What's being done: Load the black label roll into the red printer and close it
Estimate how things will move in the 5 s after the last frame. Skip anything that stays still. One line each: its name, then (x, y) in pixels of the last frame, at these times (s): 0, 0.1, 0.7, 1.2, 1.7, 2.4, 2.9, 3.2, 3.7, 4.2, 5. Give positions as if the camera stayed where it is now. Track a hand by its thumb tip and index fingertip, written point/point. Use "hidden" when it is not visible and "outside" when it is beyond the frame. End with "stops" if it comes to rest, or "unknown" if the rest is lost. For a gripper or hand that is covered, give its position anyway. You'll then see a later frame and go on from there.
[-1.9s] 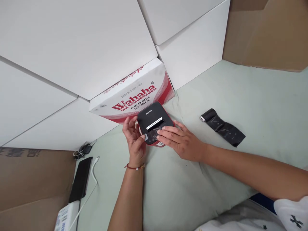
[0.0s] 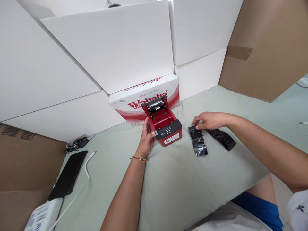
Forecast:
black label roll: (222, 137) (220, 135) (173, 124) (167, 126) (163, 123) (163, 123) (163, 123) (163, 123) (163, 123) (163, 123) (166, 121)
left hand: (155, 131)/(149, 117) (155, 131)/(149, 117) (156, 131)/(150, 116) (157, 131)/(151, 116) (155, 131)/(150, 116) (145, 117)/(141, 107) (140, 122)/(155, 122) (144, 129)/(157, 128) (156, 130)/(140, 114) (155, 131)/(150, 118) (155, 131)/(152, 118)
right hand: (199, 127)/(195, 125) (203, 123)/(197, 119) (176, 118)/(171, 117) (165, 122)/(163, 120) (174, 142)/(165, 136) (178, 141)/(166, 136) (178, 141)/(167, 137) (178, 142)/(167, 137) (179, 141)/(167, 136) (174, 139)/(168, 134) (166, 118)/(165, 115)

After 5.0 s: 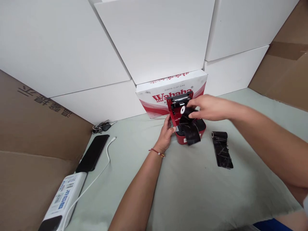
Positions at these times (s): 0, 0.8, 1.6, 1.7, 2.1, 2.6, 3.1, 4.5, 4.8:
red label printer with black lid: (184, 120) (185, 120) (186, 121) (185, 120) (184, 118) (186, 116) (187, 120) (189, 131) (185, 121)
black label roll: (221, 145) (221, 147) (184, 118) (185, 121) (184, 119) (184, 119) hidden (187, 122) (187, 121)
black label roll: (189, 118) (229, 132) stops
left hand: (176, 127)/(173, 113) (175, 127)/(173, 114) (177, 127)/(173, 113) (176, 128)/(173, 113) (175, 127)/(172, 115) (162, 95)/(166, 96) (167, 121)/(177, 124) unknown
right hand: (190, 115)/(188, 112) (227, 141)/(219, 138) (184, 120)/(181, 117) (184, 120)/(179, 118) (197, 138)/(187, 132) (198, 140)/(187, 133) (196, 141)/(186, 134) (200, 138)/(187, 128) (201, 137)/(189, 129)

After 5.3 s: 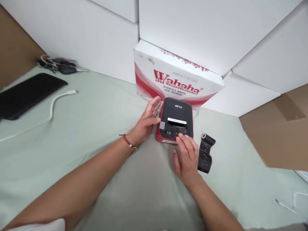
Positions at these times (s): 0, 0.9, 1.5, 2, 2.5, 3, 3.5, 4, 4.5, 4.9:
black label roll: (178, 131) (178, 132) (173, 118) (178, 118) (190, 130) (187, 166) stops
black label roll: (206, 151) (206, 151) (206, 151) (206, 151) (206, 151) (206, 148) (214, 153) (180, 123) (173, 120) (175, 118)
left hand: (161, 120)/(160, 97) (163, 125)/(162, 96) (162, 126)/(164, 103) (163, 124)/(165, 103) stops
right hand: (177, 151)/(177, 138) (176, 151)/(177, 138) (177, 152)/(174, 140) (179, 116)/(174, 112) (200, 127)/(196, 119) (209, 136)/(208, 132) (216, 148)/(211, 139) (179, 118)/(176, 112) (181, 130)/(176, 124) (178, 145)/(172, 139)

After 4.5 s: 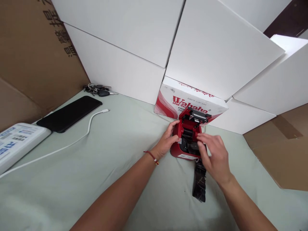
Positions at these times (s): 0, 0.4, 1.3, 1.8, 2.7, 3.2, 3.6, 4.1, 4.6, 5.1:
black label roll: (200, 180) (200, 180) (200, 180) (200, 180) (200, 180) (200, 180) (200, 180) (201, 171) (221, 151) (189, 132)
black label roll: (188, 135) (190, 133) hidden hidden (191, 137) (195, 135) (210, 150) (228, 168) stops
left hand: (180, 139)/(180, 122) (179, 139)/(180, 122) (178, 127)/(181, 127) (182, 140)/(179, 118) (180, 140)/(178, 122) stops
right hand: (197, 144)/(193, 139) (194, 159)/(190, 152) (194, 162)/(190, 154) (195, 161)/(191, 155) (188, 130)/(183, 129) (187, 133)/(187, 128) unknown

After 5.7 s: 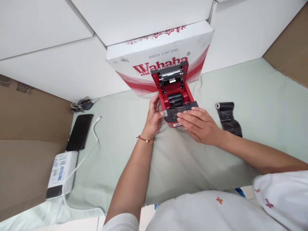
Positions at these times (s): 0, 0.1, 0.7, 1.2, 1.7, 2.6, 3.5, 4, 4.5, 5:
red label printer with black lid: (175, 95) (176, 94) (178, 96) (178, 100) (179, 101) (174, 98) (175, 98) (177, 98) (177, 99) (175, 100)
black label roll: (175, 101) (175, 101) (175, 101) (174, 114) (177, 114) (176, 102) (219, 119) (206, 131) stops
black label roll: (228, 116) (228, 116) (228, 116) (228, 116) (228, 116) (228, 116) (228, 116) (228, 117) (233, 107) (177, 106)
left hand: (165, 113)/(160, 95) (164, 113)/(160, 95) (151, 76)/(154, 70) (151, 105)/(164, 103) (167, 113)/(152, 89) (165, 111)/(160, 93) stops
right hand: (186, 126)/(174, 123) (187, 124)/(174, 123) (186, 125)/(176, 124) (185, 125)/(177, 123) (188, 123)/(179, 122) (182, 95)/(180, 99) (217, 110)/(218, 109) (229, 108)/(223, 102) (216, 102)/(213, 90) (174, 97)/(171, 96)

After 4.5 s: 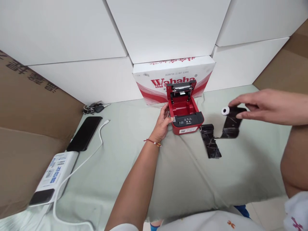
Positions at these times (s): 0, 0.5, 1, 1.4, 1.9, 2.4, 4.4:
black label roll: (233, 119) (184, 115) (183, 113) (181, 110) (181, 110) hidden (180, 109)
left hand: (174, 118)/(171, 103) (174, 118)/(171, 104) (174, 118)/(171, 104) (173, 118)/(170, 104) (165, 94)/(163, 87) (163, 109)/(174, 113) (173, 119)/(168, 102)
right hand: (218, 115)/(215, 105) (181, 108)/(179, 107) (180, 108)/(177, 107) (190, 132)/(184, 123) (194, 131)/(185, 125) (193, 132)/(185, 125) (181, 108)/(182, 106)

